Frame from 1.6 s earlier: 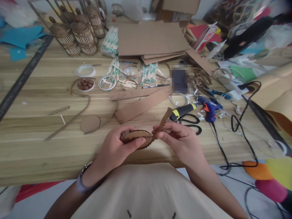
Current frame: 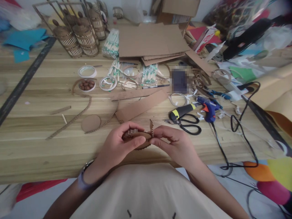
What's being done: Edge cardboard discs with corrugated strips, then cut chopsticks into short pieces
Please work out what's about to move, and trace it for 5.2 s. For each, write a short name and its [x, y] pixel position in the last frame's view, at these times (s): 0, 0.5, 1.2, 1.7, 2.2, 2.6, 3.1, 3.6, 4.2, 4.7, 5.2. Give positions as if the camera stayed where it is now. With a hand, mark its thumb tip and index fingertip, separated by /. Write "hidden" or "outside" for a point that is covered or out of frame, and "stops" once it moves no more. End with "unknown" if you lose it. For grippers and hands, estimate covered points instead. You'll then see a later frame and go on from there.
cardboard disc with printed numbers: [138, 139] [139, 140] [137, 142] [138, 136] [137, 139] [136, 137] [138, 134] [141, 136] [141, 132] [142, 129] [141, 127]
corrugated edging strip: [151, 141] [144, 138] [137, 142] [138, 151] [136, 153] [135, 151] [148, 133] [141, 152] [140, 148] [140, 143] [139, 140]
left hand: [144, 136]/[142, 132] [147, 139]/[143, 143] [143, 144]/[137, 149] [130, 115]/[148, 127] [135, 121]/[147, 129] [135, 119]/[147, 129] [152, 152]/[138, 111] [154, 161]/[131, 109] [150, 146]/[143, 115] [110, 133]/[124, 107] [129, 136]/[121, 106]
right hand: [148, 139]/[148, 140] [147, 135]/[146, 134] [144, 140]/[140, 144] [148, 123]/[146, 125] [147, 127]/[144, 128] [147, 126]/[141, 126] [147, 138]/[143, 115] [157, 139]/[149, 113] [143, 134]/[141, 115] [140, 132]/[142, 125] [137, 127]/[139, 122]

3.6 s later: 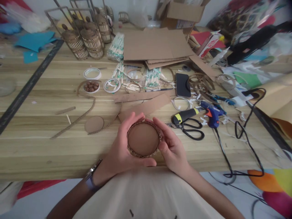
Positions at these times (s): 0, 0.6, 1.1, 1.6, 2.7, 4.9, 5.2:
cardboard disc with printed numbers: [143, 139] [143, 136] [144, 132] [143, 130] [106, 107] stops
corrugated edging strip: [144, 156] [142, 152] [142, 146] [142, 143] [106, 114] stops
left hand: [156, 166]/[135, 113] [153, 151]/[147, 119] [114, 136]/[128, 110] [133, 140]/[125, 109] [114, 120]/[112, 121] unknown
right hand: [160, 144]/[153, 117] [146, 138]/[144, 119] [143, 136]/[145, 128] [140, 131]/[142, 125] [137, 133]/[135, 132] [144, 150]/[132, 147] [148, 146]/[140, 146]

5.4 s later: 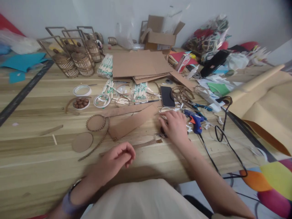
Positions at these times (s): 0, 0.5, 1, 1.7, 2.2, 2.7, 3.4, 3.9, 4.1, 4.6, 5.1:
long cardboard strip: [138, 146] [138, 146] [138, 146] [119, 151] [118, 152] [123, 151] [120, 151] stops
curved corrugated strip: [101, 141] [101, 141] [101, 141] [104, 137] [104, 136] [104, 141] [100, 143] stops
thin roll of double-sided tape: [166, 111] [179, 101] [138, 131] [145, 156] [140, 158] [140, 157] [136, 156] stops
left hand: [132, 156]/[134, 162] [128, 153]/[131, 156] [125, 143]/[127, 143] [100, 154]/[103, 151] [106, 153]/[109, 154] [109, 155]/[115, 150] [108, 156]/[113, 151] [108, 156]/[114, 151] [108, 156]/[114, 153] [112, 155]/[114, 157] [112, 154]/[115, 156]
right hand: [160, 120]/[159, 117] [174, 107]/[174, 108] [137, 143]/[136, 145] [136, 146]/[138, 151] [128, 149]/[129, 153] [129, 148]/[130, 152] [123, 147]/[125, 151] [122, 147]/[123, 151] [122, 147]/[124, 151] stops

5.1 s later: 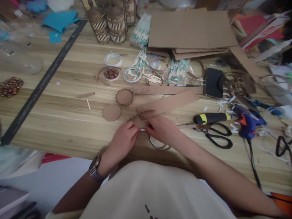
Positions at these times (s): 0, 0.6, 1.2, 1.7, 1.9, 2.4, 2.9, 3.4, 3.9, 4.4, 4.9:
long cardboard strip: [143, 130] [144, 129] [148, 129] [151, 129] [152, 129] [152, 129] [154, 129] [157, 131] [160, 130] stops
thin roll of double-sided tape: [160, 139] [160, 139] [171, 136] [183, 136] [183, 137] [183, 137] [178, 138] [172, 142] [196, 140] stops
left hand: [138, 130]/[140, 133] [142, 131]/[142, 134] [142, 129]/[141, 134] [140, 129]/[145, 132] [139, 129]/[146, 131] [138, 129]/[147, 130] [147, 131]/[146, 133] [150, 129]/[152, 133] [149, 130]/[155, 131] stops
right hand: [148, 125]/[150, 130] [148, 125]/[149, 130] [160, 125]/[160, 129] [170, 126]/[171, 129] [170, 126]/[171, 129] [170, 126]/[171, 128] [164, 126]/[165, 130] [165, 128]/[164, 135] [183, 129]/[185, 133] stops

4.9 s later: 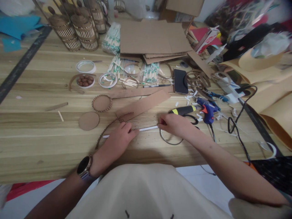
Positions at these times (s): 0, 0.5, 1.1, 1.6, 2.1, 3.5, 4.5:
plain cardboard disc: [89, 120] [89, 120] [89, 120] [89, 120] [89, 120] [137, 125] [137, 125]
long cardboard strip: [140, 130] [131, 132] [133, 131] [143, 129] [138, 130] [125, 130] [129, 126]
left hand: [129, 133]/[136, 132] [153, 133]/[155, 132] [154, 132]/[157, 130] [137, 128]/[137, 131] [118, 124]/[116, 121] [113, 134]/[113, 132] [128, 125]/[132, 120]
right hand: [161, 125]/[162, 127] [162, 123]/[163, 127] [165, 124]/[164, 125] [163, 125]/[163, 126] [162, 126]/[163, 128] [142, 127]/[142, 128] [143, 128]/[142, 129]

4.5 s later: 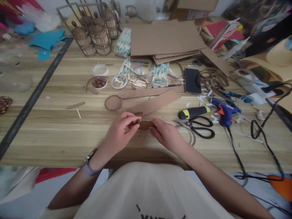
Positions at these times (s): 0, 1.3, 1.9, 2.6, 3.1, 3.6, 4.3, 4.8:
plain cardboard disc: [146, 125] [147, 126] [148, 126] [143, 121] [129, 110] [124, 112] [143, 128] [151, 129]
long cardboard strip: [138, 125] [146, 126] [148, 128] [152, 128] [145, 124] [143, 124] [156, 128] [160, 128]
thin roll of double-sided tape: [185, 136] [185, 136] [185, 136] [182, 134] [180, 140] [181, 138] [186, 132] [178, 128]
left hand: [137, 123]/[141, 119] [144, 125]/[148, 125] [144, 127]/[148, 126] [138, 121]/[139, 120] [125, 111]/[117, 109] [121, 113]/[114, 110] [137, 128]/[145, 126] [145, 130]/[153, 128]
right hand: [152, 127]/[150, 129] [153, 127]/[152, 130] [152, 128]/[151, 130] [170, 129]/[168, 128] [168, 131]/[167, 131] [170, 131]/[168, 130] [176, 128]/[172, 127] [171, 128]/[168, 127]

